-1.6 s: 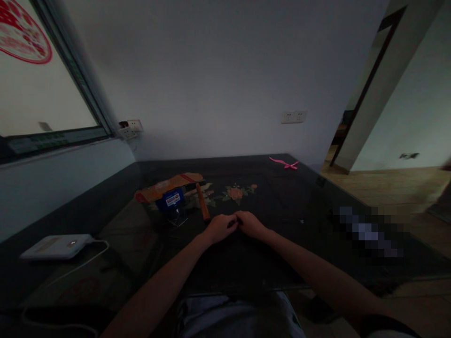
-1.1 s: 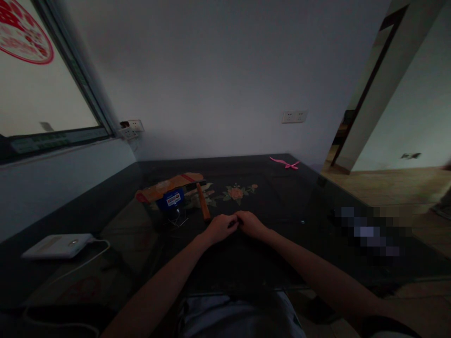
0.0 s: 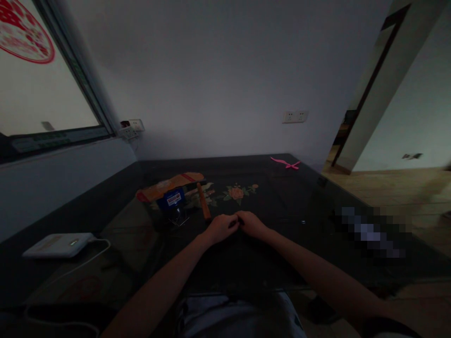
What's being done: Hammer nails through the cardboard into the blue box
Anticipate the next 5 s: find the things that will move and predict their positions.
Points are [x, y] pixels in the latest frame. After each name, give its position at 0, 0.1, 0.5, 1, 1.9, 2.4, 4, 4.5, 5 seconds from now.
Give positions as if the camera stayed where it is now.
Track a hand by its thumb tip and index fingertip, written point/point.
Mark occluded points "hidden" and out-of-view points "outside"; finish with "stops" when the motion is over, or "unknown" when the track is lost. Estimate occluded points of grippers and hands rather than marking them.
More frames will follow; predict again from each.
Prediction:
wooden-handled hammer: [203, 201] [203, 201] [203, 201] [203, 201] [203, 201] [203, 201] hidden [256, 202] [273, 207]
brown cardboard with red stripes: [171, 185] [171, 185] [171, 185] [171, 185] [171, 185] [171, 185] [184, 176] [227, 189] [235, 193]
blue box with white label: [173, 199] [173, 199] [173, 199] [173, 199] [173, 199] [173, 199] [184, 193] [223, 207] [229, 211]
left hand: [237, 225]/[238, 227] [237, 225]/[238, 227] [237, 225]/[237, 227] [237, 225]/[237, 227] [238, 225]/[238, 226] [238, 223]/[239, 223] [183, 192]/[178, 175] [221, 208]/[222, 184] [226, 211]/[229, 187]

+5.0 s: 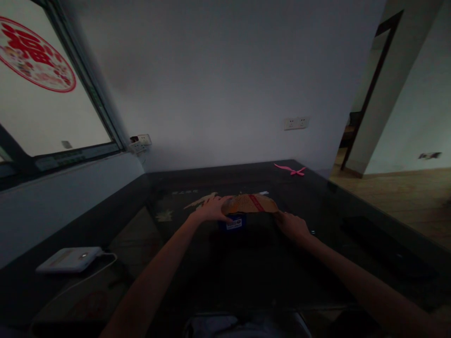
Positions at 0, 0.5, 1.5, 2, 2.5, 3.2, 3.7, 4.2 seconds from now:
wooden-handled hammer: [278, 217] [283, 220] [283, 220] [283, 221] [283, 221] [286, 228] stops
left hand: [231, 223]/[232, 197] [229, 213]/[227, 189] [199, 249]/[207, 232] [238, 272]/[250, 247] [243, 249]/[251, 234] [232, 253]/[233, 251] [238, 266]/[237, 263] [236, 261]/[236, 261]
right hand: [277, 219]/[275, 215] [282, 227]/[276, 221] [282, 231]/[278, 223] [282, 231]/[278, 223] [280, 232]/[280, 222] [239, 273]/[236, 254] [246, 261]/[242, 256] [246, 261]/[244, 257]

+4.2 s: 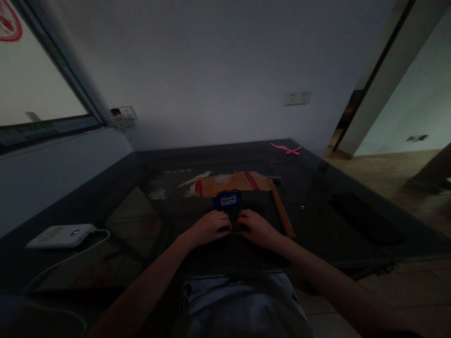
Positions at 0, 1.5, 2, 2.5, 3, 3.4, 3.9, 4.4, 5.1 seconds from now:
small bunch of nails: [233, 225] [233, 218] [232, 217] [231, 214] [231, 216] [230, 218] stops
left hand: [229, 233]/[230, 233] [228, 223]/[230, 219] [225, 223]/[229, 217] [218, 216]/[224, 213] [229, 238]/[228, 234] [229, 233]/[228, 233] [214, 203]/[213, 201] [216, 207]/[215, 198] [217, 209]/[217, 199]
right hand: [239, 233]/[237, 230] [237, 224]/[236, 222] [239, 224]/[238, 222] [242, 225]/[241, 223] [244, 222]/[242, 221] [243, 220]/[240, 218] [243, 209]/[241, 194] [240, 206]/[237, 192] [244, 212]/[241, 198]

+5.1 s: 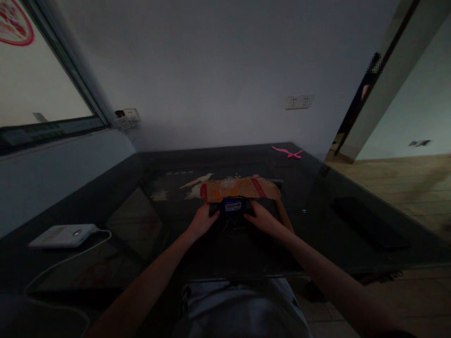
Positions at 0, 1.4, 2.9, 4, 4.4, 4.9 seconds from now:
wooden-handled hammer: [281, 207] [281, 207] [281, 207] [286, 203] [286, 201] [288, 199]
left hand: [219, 212]/[218, 202] [220, 215]/[219, 213] [226, 235]/[227, 233] [215, 172]/[216, 170] [216, 177]/[216, 176] [216, 178]/[215, 176]
right hand: [246, 215]/[243, 201] [241, 223]/[235, 221] [297, 218]/[291, 217] [285, 209]/[287, 205] [287, 208]/[290, 204] [294, 204]/[293, 205]

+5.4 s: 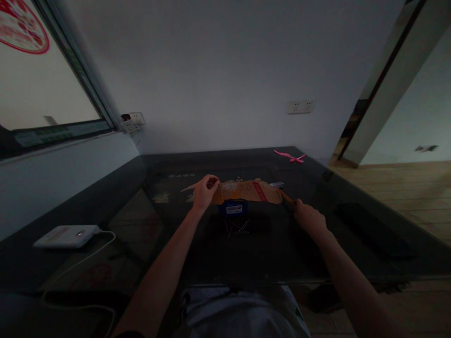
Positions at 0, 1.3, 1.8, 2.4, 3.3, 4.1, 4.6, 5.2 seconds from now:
wooden-handled hammer: [290, 204] [262, 167] [243, 173] [241, 174] [242, 172] [240, 173] [240, 179] [243, 176]
right hand: [298, 212]/[296, 208] [271, 185]/[273, 190] [260, 187]/[264, 193] [259, 188]/[262, 193] [260, 188]/[261, 193] [258, 190]/[258, 194] stops

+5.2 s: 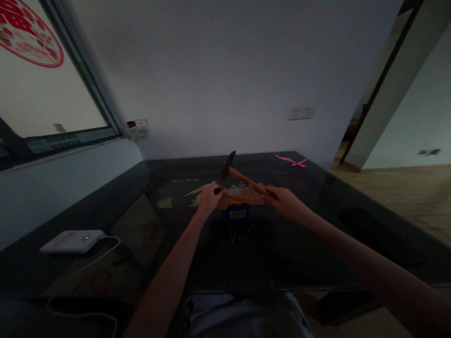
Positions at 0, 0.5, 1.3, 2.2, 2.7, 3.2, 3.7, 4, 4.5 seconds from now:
wooden-handled hammer: [247, 181] [250, 182] [247, 183] [250, 183] [282, 184] [280, 188] stops
thin metal nail: hidden hidden hidden hidden hidden [231, 224] [221, 228] [223, 227] [227, 185]
left hand: [224, 191]/[224, 191] [224, 190]/[225, 189] [224, 189]/[225, 189] [223, 190]/[225, 190] [216, 183]/[218, 176] [231, 225]/[228, 227] [218, 229]/[218, 229] [220, 232]/[224, 232] [224, 185]/[225, 184]
right hand: [263, 197]/[260, 198] [264, 198]/[259, 197] [263, 197]/[258, 196] [263, 199]/[259, 199] [281, 201]/[278, 199] [279, 203]/[277, 202] stops

